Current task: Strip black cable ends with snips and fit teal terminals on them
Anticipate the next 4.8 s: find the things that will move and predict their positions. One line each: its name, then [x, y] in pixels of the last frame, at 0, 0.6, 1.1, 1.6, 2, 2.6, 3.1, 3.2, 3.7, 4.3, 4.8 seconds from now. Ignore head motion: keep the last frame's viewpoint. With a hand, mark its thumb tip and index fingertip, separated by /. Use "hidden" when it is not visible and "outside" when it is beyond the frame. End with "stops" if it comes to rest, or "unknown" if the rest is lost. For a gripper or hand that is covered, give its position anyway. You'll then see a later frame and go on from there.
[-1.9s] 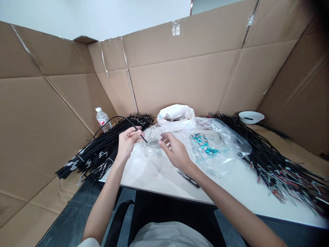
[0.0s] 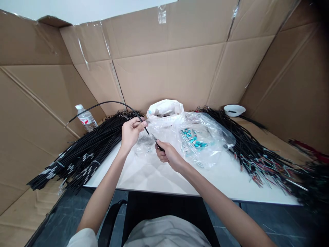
black cable: [113, 102] [115, 103] [113, 104] [117, 104] [116, 105] [115, 106] [114, 108] [115, 109] [114, 108] [125, 96] [136, 100]
small black snips: [158, 145] [156, 142] [154, 141] [154, 140] [153, 138] [156, 138] stops
left hand: [149, 122]/[146, 120] [149, 124]/[145, 128] [148, 125]/[143, 129] [149, 125]/[147, 125] [149, 125]/[147, 125] [145, 125]/[142, 128] [146, 123]/[141, 128] [146, 124]/[142, 128] [145, 123]/[141, 127] [144, 122]/[141, 116] [143, 123]/[141, 117]
right hand: [154, 138]/[157, 148] [153, 137]/[152, 144] [150, 137]/[153, 143] [152, 136]/[154, 140] [151, 134]/[152, 140] [153, 135]/[155, 140] stops

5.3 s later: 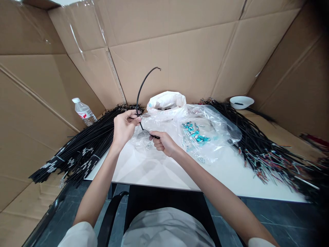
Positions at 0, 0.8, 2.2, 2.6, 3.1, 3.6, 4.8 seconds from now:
black cable: [140, 91] [143, 92] [163, 94] [155, 90] [160, 90] [156, 88] [157, 87]
left hand: [142, 119]/[142, 114] [145, 122]/[144, 119] [145, 123]/[145, 121] [143, 122]/[144, 119] stops

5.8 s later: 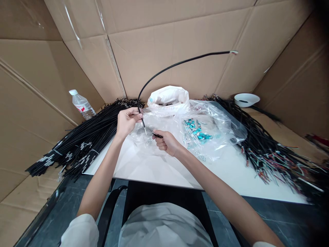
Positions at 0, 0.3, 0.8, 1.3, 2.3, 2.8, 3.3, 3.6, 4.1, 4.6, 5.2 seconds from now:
black cable: [164, 70] [166, 63] [157, 55] [147, 49] [143, 49] [146, 48] [139, 50] [143, 51] [151, 55] [164, 66] [177, 80]

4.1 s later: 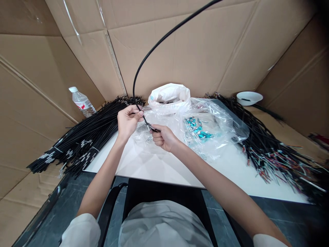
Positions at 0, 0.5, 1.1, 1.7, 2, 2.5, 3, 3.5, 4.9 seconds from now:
black cable: [152, 50] [165, 62] [178, 76] [171, 62] [166, 57] [125, 54] [134, 51] [157, 54] [171, 62]

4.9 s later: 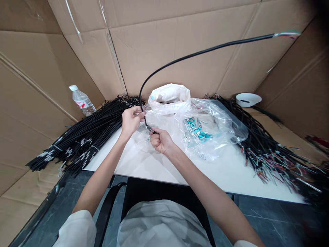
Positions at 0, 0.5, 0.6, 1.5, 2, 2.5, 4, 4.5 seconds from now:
black cable: [172, 62] [174, 66] [173, 65] [141, 92] [135, 76] [120, 76] [118, 85] [121, 89]
small black snips: [152, 131] [152, 131] [155, 130] [162, 133] [156, 132] hidden hidden hidden
right hand: [151, 129]/[154, 131] [153, 130]/[153, 132] [154, 128]/[155, 131] [163, 134]/[162, 144] [155, 129]/[154, 141] unknown

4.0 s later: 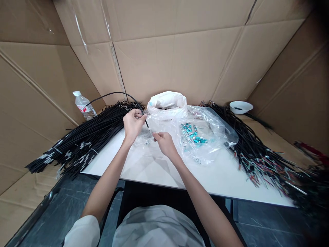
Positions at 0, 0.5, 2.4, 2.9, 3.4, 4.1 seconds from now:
black cable: [120, 93] [122, 96] [114, 99] [115, 97] [110, 97] [106, 137]
left hand: [146, 115]/[143, 114] [147, 116]/[143, 117] [142, 121]/[140, 120] [142, 120]/[139, 119] [144, 125]/[140, 125] [139, 136]/[132, 138]
right hand: [154, 133]/[156, 142] [153, 130]/[154, 139] [148, 127]/[148, 128] [154, 134]/[157, 140] [159, 134]/[160, 143] [154, 129]/[154, 132]

